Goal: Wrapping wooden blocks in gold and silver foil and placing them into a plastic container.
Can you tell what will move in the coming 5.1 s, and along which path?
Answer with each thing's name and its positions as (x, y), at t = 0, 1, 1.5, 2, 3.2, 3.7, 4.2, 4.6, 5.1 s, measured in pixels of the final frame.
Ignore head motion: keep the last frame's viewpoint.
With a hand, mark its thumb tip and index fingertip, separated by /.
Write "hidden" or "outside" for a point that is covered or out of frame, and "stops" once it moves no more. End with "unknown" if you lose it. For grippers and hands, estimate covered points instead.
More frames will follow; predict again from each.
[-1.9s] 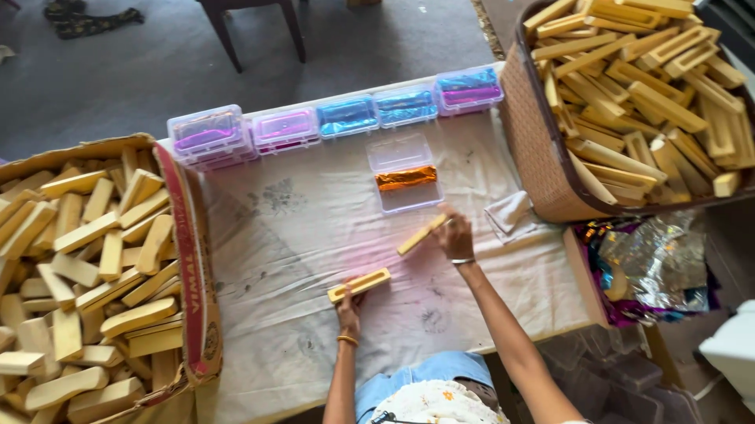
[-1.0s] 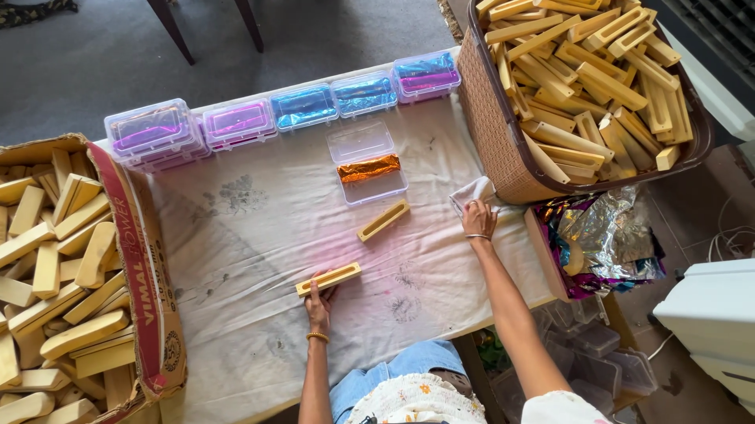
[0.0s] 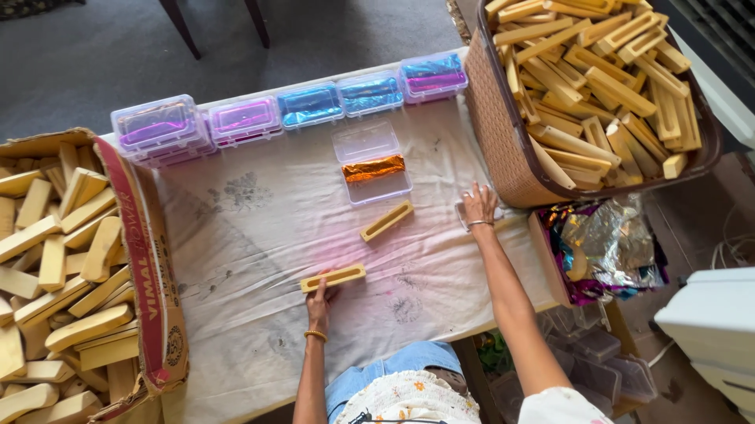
grooved wooden block: (333, 278) (354, 257) (346, 260) (340, 260) (345, 263) (349, 267) (359, 265) (352, 263) (353, 266)
white wiping cloth: (477, 207) (359, 245) (347, 254) (367, 253) (342, 282) (354, 280) (349, 280) (355, 279) (346, 280)
left hand: (321, 278)/(328, 269) (321, 254)/(338, 253) (313, 253)/(326, 257) (315, 254)/(328, 255) (316, 255)/(324, 261) (325, 257)/(333, 260) (333, 254)/(347, 258) (326, 254)/(337, 253) (334, 257)/(339, 255)
right hand: (469, 204)/(464, 194) (353, 256)/(353, 250) (338, 277)/(339, 266) (355, 262)/(355, 257) (351, 271)/(354, 259) (364, 263)/(368, 257) (353, 271)/(352, 256) (358, 268)/(357, 257) (347, 272)/(349, 257)

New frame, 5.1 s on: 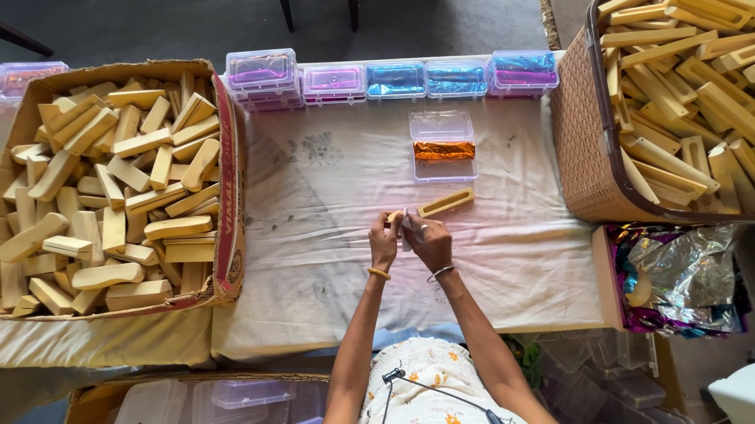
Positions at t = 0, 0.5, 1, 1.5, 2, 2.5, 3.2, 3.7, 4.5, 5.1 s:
grooved wooden block: (409, 226) (425, 231) (405, 221) (399, 216) (406, 217) (386, 209) (400, 202) (402, 207) (412, 228) (424, 225)
white wiping cloth: (408, 227) (404, 217) (409, 226) (423, 220) (436, 223) (442, 208) (401, 223) (400, 219) (426, 187) (438, 193)
left hand: (395, 213)/(397, 214) (389, 212)/(399, 218) (385, 209)/(393, 213) (363, 209)/(375, 205) (374, 212)/(384, 207) (388, 212)/(388, 207) (392, 217)/(402, 212) (396, 217)/(403, 218) (403, 220)/(413, 214) (429, 241)/(422, 220)
right hand: (405, 229)/(410, 214) (406, 225)/(407, 210) (409, 226)/(411, 210) (437, 215)/(432, 221) (451, 211)/(431, 218) (445, 216)/(439, 215) (406, 227)/(407, 218) (405, 223)/(406, 218) (420, 203)/(424, 179) (434, 198)/(438, 190)

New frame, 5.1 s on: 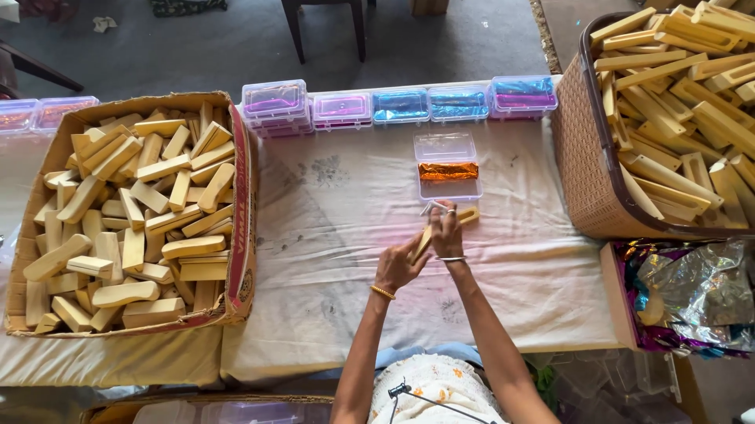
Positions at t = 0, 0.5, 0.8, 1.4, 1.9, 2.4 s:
grooved wooden block: (425, 239) (433, 242) (435, 227) (429, 222) (427, 231) (428, 230)
white wiping cloth: (438, 207) (442, 218) (459, 213) (430, 226) (442, 223) (434, 227)
left hand: (429, 254)/(423, 233) (423, 250)/(429, 245) (430, 252)/(434, 230) (409, 255)/(423, 237) (415, 252)/(422, 239) (419, 254)/(420, 235)
right hand: (434, 212)/(438, 204) (459, 210)/(450, 220) (469, 212)/(455, 205) (440, 219)/(431, 215) (457, 217)/(445, 210) (430, 222)/(429, 215)

